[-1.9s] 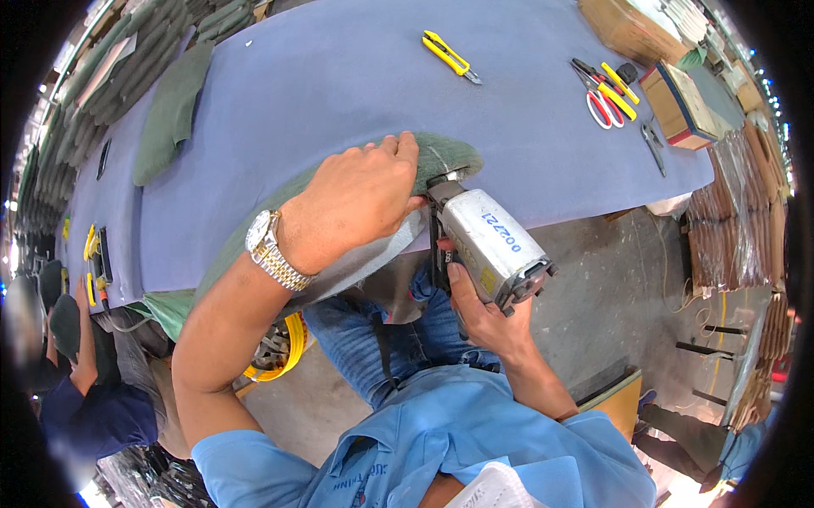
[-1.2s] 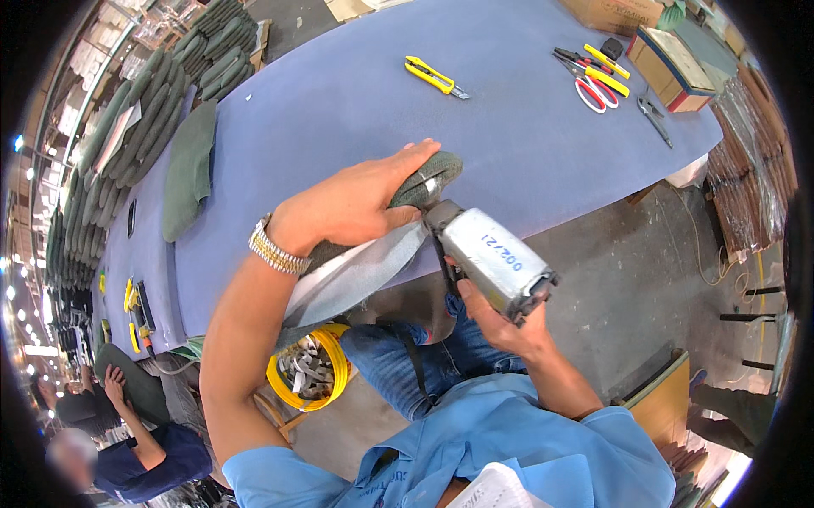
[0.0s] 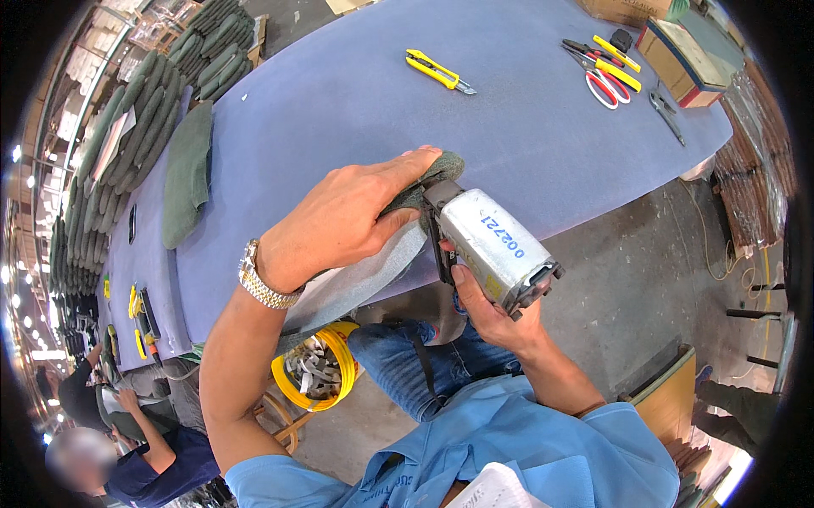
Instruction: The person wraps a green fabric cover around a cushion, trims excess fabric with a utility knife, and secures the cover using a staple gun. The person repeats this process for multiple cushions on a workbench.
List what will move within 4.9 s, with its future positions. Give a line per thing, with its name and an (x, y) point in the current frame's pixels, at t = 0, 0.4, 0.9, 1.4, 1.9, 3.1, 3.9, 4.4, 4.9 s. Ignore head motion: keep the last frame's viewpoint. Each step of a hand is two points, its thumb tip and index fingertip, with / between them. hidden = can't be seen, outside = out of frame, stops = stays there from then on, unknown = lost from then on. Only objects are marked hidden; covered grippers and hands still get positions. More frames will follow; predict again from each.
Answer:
green fabric-covered cushion: (343, 273) (357, 278) (368, 292) (373, 275) (352, 280) (369, 255) (362, 250) (364, 269) (420, 240)
silver pneumatic staple gun: (490, 245) (497, 243) (520, 262) (557, 130) (562, 138) stops
left hand: (411, 212)/(436, 152) (417, 219)/(440, 163) (430, 243)/(415, 163) (473, 278)/(457, 227) (476, 273)/(463, 219) outside outside (274, 348)/(255, 340) (288, 279)/(267, 263)
right hand: (448, 278)/(458, 247) (471, 269)/(464, 247) (502, 289)/(503, 268) (547, 152)/(551, 120) (489, 162)/(491, 132) (444, 163)/(444, 139) (444, 164)/(443, 141) (443, 167)/(440, 146) (529, 160)/(522, 138)

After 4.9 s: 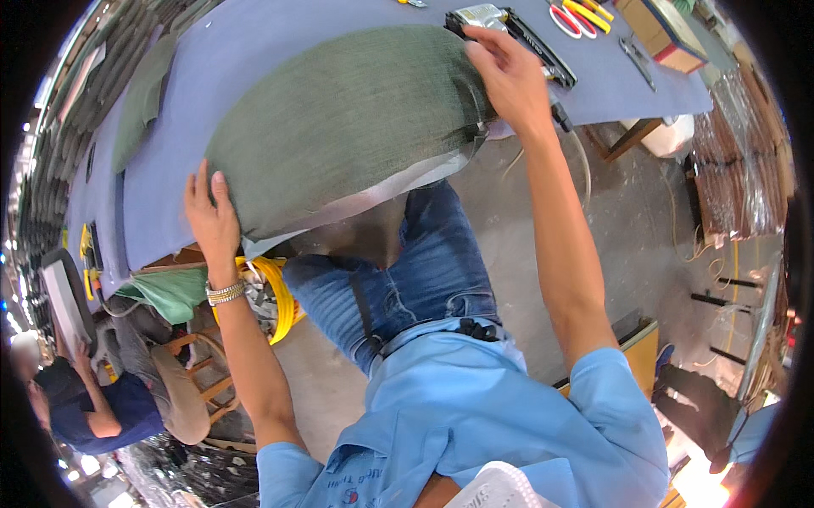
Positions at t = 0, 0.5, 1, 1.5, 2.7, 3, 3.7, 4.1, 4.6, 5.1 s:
green fabric-covered cushion: (350, 130) (357, 121) (376, 117) (368, 132) (351, 117) (348, 111) (352, 113) (356, 105) (359, 102) (353, 108)
silver pneumatic staple gun: (515, 38) (515, 38) (515, 38) (515, 38) (521, 22) (484, 3) (555, 195) (483, 211) (504, 187) (497, 217)
left hand: (216, 176)/(201, 166) (244, 132)/(232, 103) (394, 12)/outside (430, 87)/(436, 46) (440, 148)/(463, 86) (438, 147)/(460, 86) (433, 145)/(462, 84) (419, 146)/(457, 83) (425, 153)/(462, 88) (423, 152)/(467, 88)
right hand: (471, 52)/(467, 36) (454, 140)/(430, 162) (453, 158)/(437, 188) (446, 136)/(415, 154) (571, 32)/(593, 36) outside (494, 191)/(510, 163) (460, 245)/(466, 222) (470, 210)/(476, 183) (460, 242)/(457, 234)

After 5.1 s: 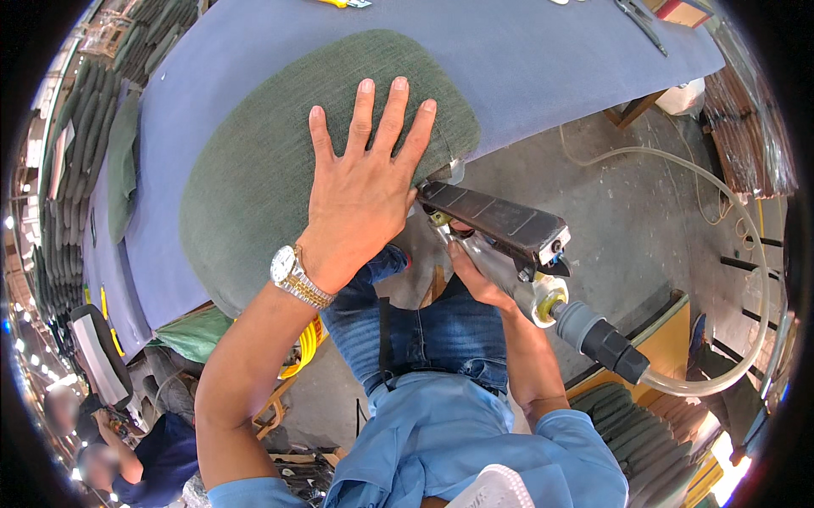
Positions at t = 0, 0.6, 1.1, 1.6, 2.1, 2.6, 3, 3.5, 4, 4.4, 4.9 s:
green fabric-covered cushion: (305, 163) (303, 172) (319, 178) (293, 184) (294, 184) (295, 184) (296, 188) (322, 193) (291, 185) (297, 185) (295, 191)
silver pneumatic staple gun: (499, 241) (479, 247) (488, 232) (490, 248) (480, 261) (475, 261) (468, 259) (463, 254) (465, 260) (457, 275) (454, 259)
left hand: (401, 188)/(433, 105) (388, 169)/(430, 100) (326, 102)/(319, 51) (385, 199)/(405, 129) (384, 200)/(409, 126) (378, 193)/(411, 121) (365, 184)/(407, 122) (325, 136)/(314, 83) (372, 212)/(372, 150) (369, 212)/(378, 147) (361, 206)/(380, 140)
right hand: (465, 266)/(460, 259) (443, 246)/(447, 217) (441, 241)/(449, 211) (438, 251)/(442, 226) (438, 250)/(430, 231) (431, 249)/(432, 230) (430, 251)/(431, 233) (426, 249)/(428, 224) (423, 258)/(427, 236) (420, 259)/(421, 244) (416, 260)/(412, 241)

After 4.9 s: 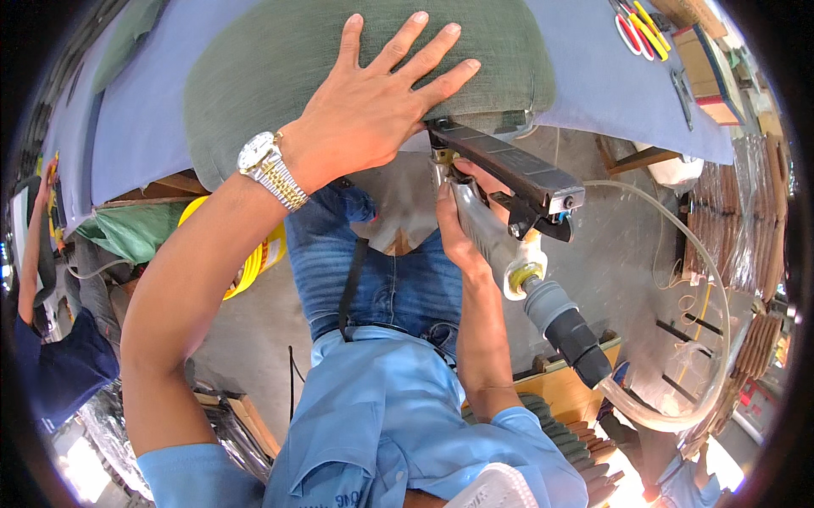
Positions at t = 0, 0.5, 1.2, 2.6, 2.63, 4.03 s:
silver pneumatic staple gun: (502, 197) (507, 207) (508, 213) (505, 209) (504, 209) (478, 212)
left hand: (410, 120)/(478, 65) (414, 119)/(485, 67) (419, 109)/(473, 59) (410, 128)/(446, 69) (408, 129)/(446, 70) (391, 123)/(458, 68)
right hand: (444, 193)/(454, 170) (446, 200)/(453, 177) (444, 201)/(444, 181) (445, 197)/(467, 176) (442, 198)/(463, 176) (415, 201)/(428, 179)

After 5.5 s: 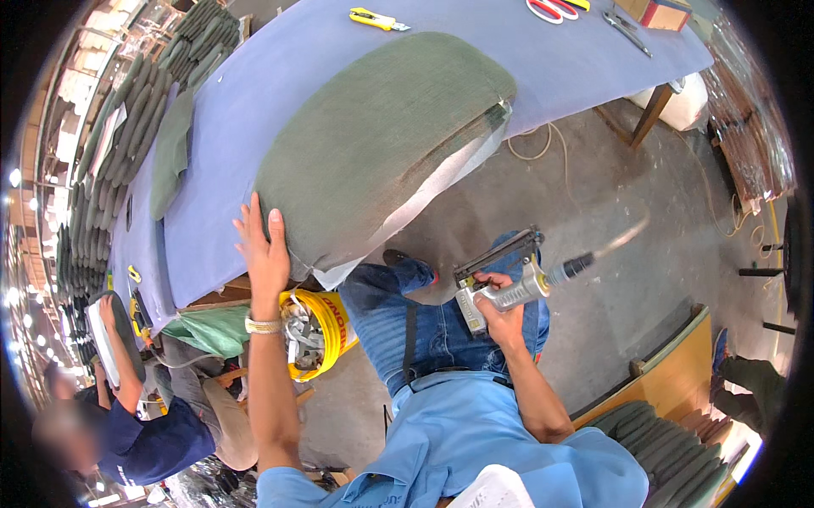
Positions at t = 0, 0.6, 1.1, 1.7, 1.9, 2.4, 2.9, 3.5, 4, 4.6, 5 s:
green fabric-covered cushion: (379, 150) (381, 151) (375, 146) (381, 140) (377, 146) (377, 145) (374, 143) (368, 148) (368, 148) (351, 170) (351, 170)
silver pneumatic staple gun: (499, 282) (485, 187) (498, 200) (497, 207) (484, 217) (446, 263) (444, 258) (444, 255) (439, 256) (524, 287) (514, 281)
left hand: (272, 212)/(251, 193) (333, 102)/(324, 75) (397, 168)/(384, 116) (406, 181)/(392, 123) (402, 191)/(395, 127) (390, 196)/(399, 122) (390, 199)/(404, 121) (392, 199)/(410, 120) (382, 184)/(413, 119) (522, 434)/(560, 380) outside
right hand: (474, 297)/(482, 277) (449, 208)/(458, 180) (453, 212)/(461, 184) (451, 221)/(457, 197) (446, 224)/(454, 200) (433, 242)/(433, 219) (429, 240)/(427, 221) (427, 239)/(426, 224) (421, 243)/(417, 224) (492, 299)/(495, 281) (497, 291)/(500, 272)

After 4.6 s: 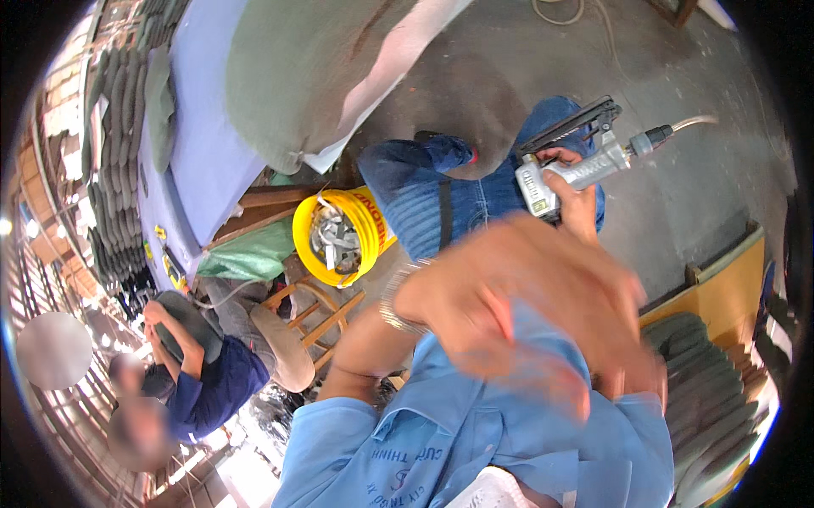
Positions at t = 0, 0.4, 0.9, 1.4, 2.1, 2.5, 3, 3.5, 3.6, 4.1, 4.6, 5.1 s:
green fabric-covered cushion: (324, 57) (324, 57) (324, 57) (324, 57) (357, 24) (353, 23) (343, 23) (350, 34) (349, 33) (344, 21) (350, 24) (352, 28)
silver pneumatic staple gun: (570, 159) (558, 153) (559, 146) (566, 146) (509, 67) (495, 52) (472, 78) (415, 168) (410, 169) (400, 161) (400, 145) (440, 53)
left hand: (581, 387)/(645, 301) outside outside outside (262, 16)/outside (335, 33)/outside (379, 70)/(332, 3) (367, 88)/outside (370, 86)/outside (363, 80)/outside (345, 70)/outside (276, 27)/(260, 1)
right hand: (533, 174)/(534, 153) (539, 165)/(539, 143) (541, 159)/(541, 140) (545, 157)/(543, 141) (460, 96)/(456, 58) (441, 82)/(434, 49) (435, 100)/(431, 71) (419, 145)/(402, 116) (418, 145)/(401, 115) (409, 141)/(390, 114) (405, 134)/(387, 105) (398, 91)/(384, 56)

